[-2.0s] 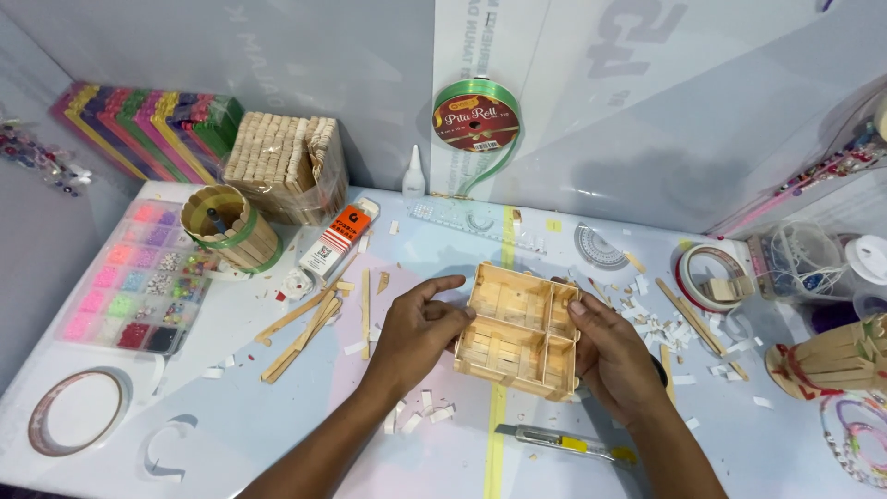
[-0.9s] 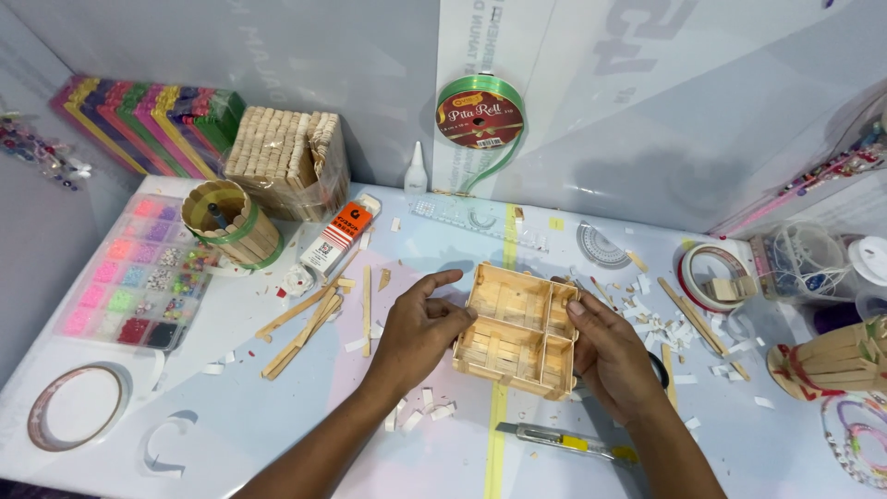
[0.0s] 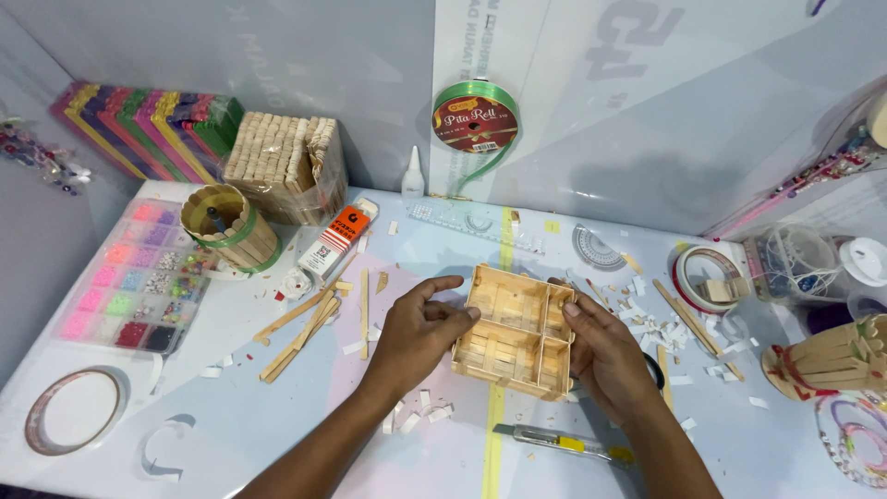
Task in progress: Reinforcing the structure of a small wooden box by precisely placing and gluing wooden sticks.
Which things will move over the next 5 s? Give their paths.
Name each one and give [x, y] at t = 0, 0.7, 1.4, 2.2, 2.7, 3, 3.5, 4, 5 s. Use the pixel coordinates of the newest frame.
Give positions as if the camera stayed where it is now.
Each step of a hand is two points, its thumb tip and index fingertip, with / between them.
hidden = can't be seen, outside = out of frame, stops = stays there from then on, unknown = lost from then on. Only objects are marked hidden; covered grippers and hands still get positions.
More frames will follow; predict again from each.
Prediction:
wooden stick box with compartments: [516, 333] [518, 333] [519, 333] [518, 336] [519, 334] [533, 318] [514, 322] [508, 334] [496, 348]
left hand: [474, 311]/[465, 281] [474, 303]/[469, 284] [476, 315]/[469, 285] [473, 314]/[468, 287] [474, 317]/[468, 281] [474, 328]/[485, 290] [473, 326]/[479, 296] [464, 301]/[479, 277] [482, 308]/[479, 279]
right hand: [567, 312]/[571, 292] [567, 309]/[556, 297] [566, 309]/[553, 291] [570, 303]/[550, 309] [571, 310]/[557, 290] [585, 307]/[578, 269] [536, 308]/[535, 291] [540, 304]/[544, 257] [527, 326]/[534, 277]

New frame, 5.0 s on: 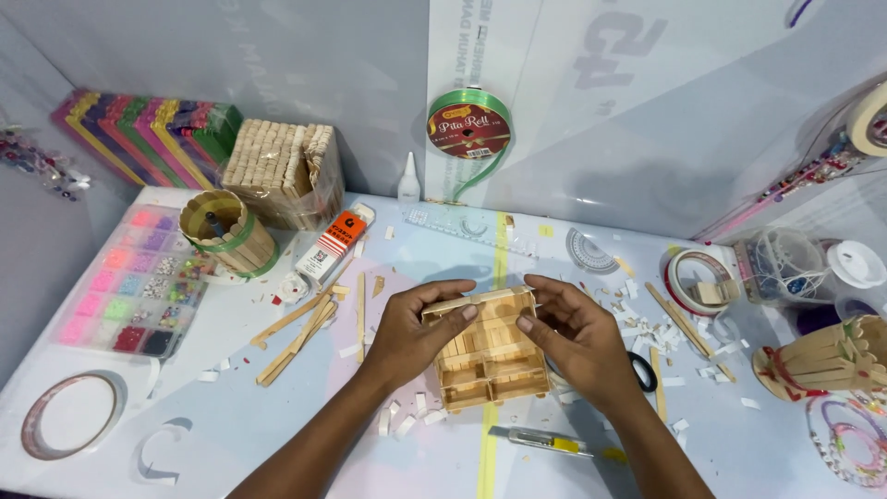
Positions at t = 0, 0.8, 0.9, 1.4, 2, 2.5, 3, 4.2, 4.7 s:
left hand: [476, 311]/[473, 283] [441, 311]/[441, 282] [447, 318]/[449, 305] [438, 340]/[443, 325] [436, 330]/[453, 317] [438, 327]/[454, 311] [442, 333]/[458, 317] [443, 334]/[468, 323] [440, 334]/[464, 315]
right hand: [521, 328]/[527, 280] [526, 324]/[534, 300] [525, 316]/[522, 302] [506, 322]/[498, 315] [504, 319]/[498, 317] [504, 318]/[494, 313] [502, 321]/[498, 320] [497, 314]/[496, 316] [497, 316]/[490, 310]

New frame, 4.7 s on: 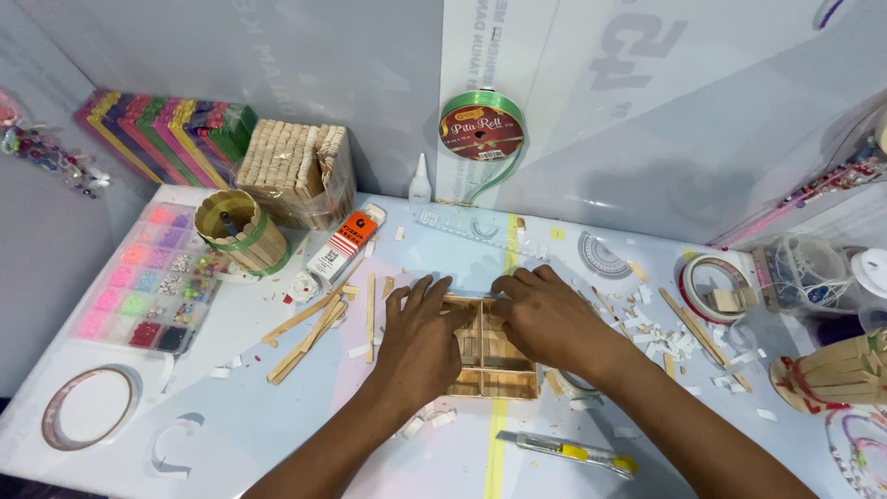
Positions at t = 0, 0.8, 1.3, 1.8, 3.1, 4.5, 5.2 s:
wooden stick box with compartments: [486, 348] [486, 348] [485, 347] [482, 348] [482, 350] [498, 296] [495, 296]
left hand: [448, 336]/[473, 317] [450, 338]/[471, 322] [443, 345]/[468, 317] [443, 335]/[468, 316] [450, 309]/[451, 302] [490, 339]/[453, 270] [490, 333]/[448, 271]
right hand: [506, 319]/[499, 313] [506, 316]/[509, 318] [504, 332]/[503, 337] [503, 331]/[507, 326] [479, 349]/[494, 353] [498, 311]/[515, 326] [500, 312]/[511, 319]

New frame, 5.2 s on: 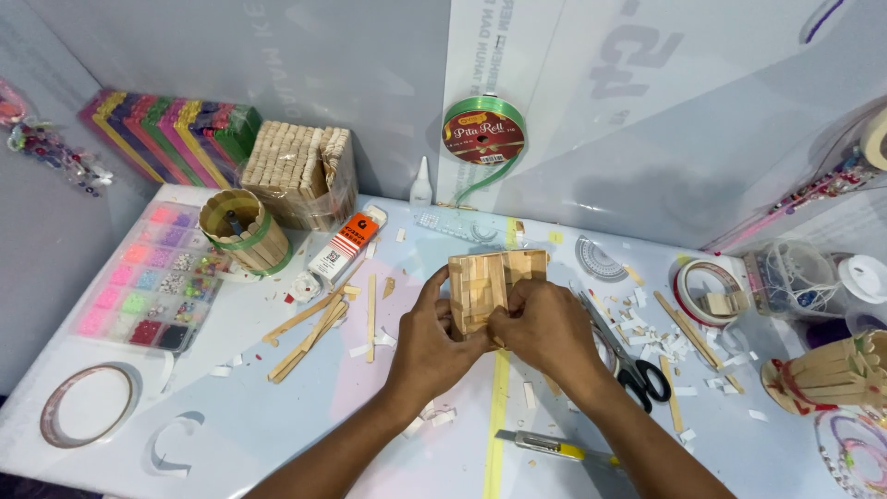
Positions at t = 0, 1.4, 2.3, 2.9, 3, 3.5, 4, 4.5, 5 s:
wooden stick box with compartments: [496, 295] [479, 338] [480, 320] stops
left hand: [491, 331]/[449, 271] [463, 293]/[463, 288] [454, 286]/[452, 286] [465, 281]/[451, 290] [464, 286]/[453, 291] [460, 288]/[456, 295] [432, 282]/[443, 273] [445, 306]/[446, 298] [447, 306]/[450, 299]
right hand: [501, 312]/[511, 318] [472, 299]/[488, 316] [486, 325]/[499, 320] [490, 325]/[489, 324] [490, 327]/[490, 326] [487, 328]/[490, 327] [490, 318]/[491, 313] [478, 312]/[482, 310] [479, 307]/[481, 309]

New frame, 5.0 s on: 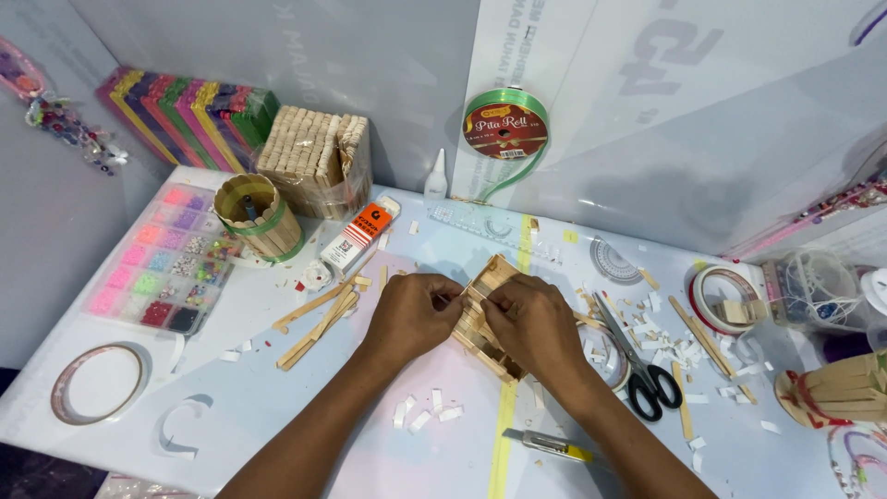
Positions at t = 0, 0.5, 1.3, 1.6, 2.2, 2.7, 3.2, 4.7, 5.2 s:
wooden stick box with compartments: [495, 317] [496, 318] [497, 330] [486, 332] stops
small wooden stick offcut: [650, 279] [650, 279] [650, 277] [649, 277] [628, 276] [604, 274] [601, 293] stops
long wooden craft stick: [700, 335] [700, 335] [700, 335] [700, 335] [700, 335] [700, 335] [700, 335] [697, 323] [692, 303]
left hand: [460, 302]/[462, 295] [462, 301]/[464, 294] [460, 294]/[468, 288] [463, 289]/[469, 282] [469, 286]/[466, 273] [469, 291]/[467, 275] [463, 291]/[468, 279] [460, 292]/[463, 278] [454, 292]/[462, 280]
right hand: [491, 304]/[493, 307] [489, 306]/[493, 305] [618, 273]/[618, 265] [658, 283]/[657, 284] [660, 268]/[664, 271] [628, 284]/[628, 291] [622, 291]/[619, 289] [699, 332]/[700, 324] [697, 308]/[691, 301]

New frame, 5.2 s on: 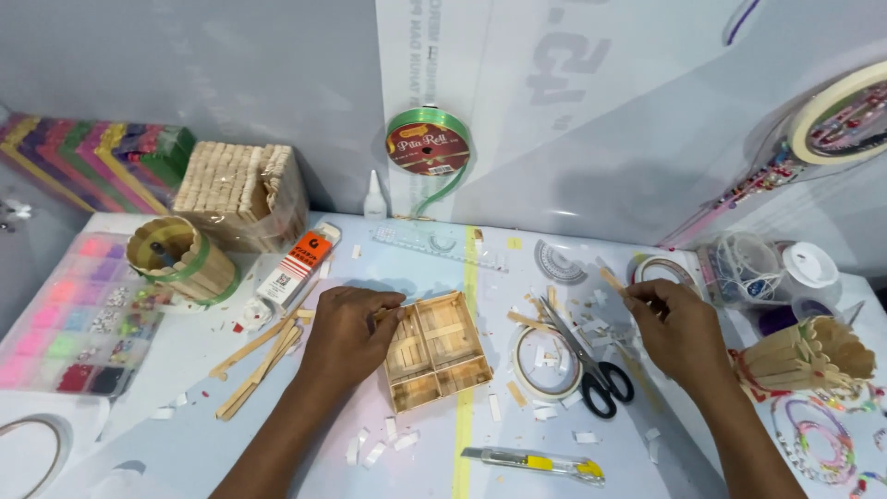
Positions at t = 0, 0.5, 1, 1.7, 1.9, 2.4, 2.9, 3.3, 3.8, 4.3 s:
long wooden craft stick: [628, 297] [581, 317] stops
short wooden stick piece: [528, 322] [528, 322] [529, 321] [431, 273] [376, 288] [372, 292] [369, 297] hidden hidden hidden
left hand: [397, 313]/[405, 299] [393, 314]/[401, 300] [393, 312]/[401, 299] [251, 247]/[256, 235] [255, 248]/[252, 237] [254, 250]/[257, 242] [298, 265]/[303, 256] [395, 335]/[400, 324] [394, 336]/[397, 332] [390, 335]/[395, 331]
right hand: [635, 300]/[630, 294] [596, 301]/[589, 284] [542, 325]/[537, 323] [448, 272]/[440, 268] [390, 276]/[383, 271] [306, 316]/[312, 318] [406, 278]/[400, 275] [453, 321]/[451, 322] [451, 321]/[447, 328] [461, 338]/[459, 343]

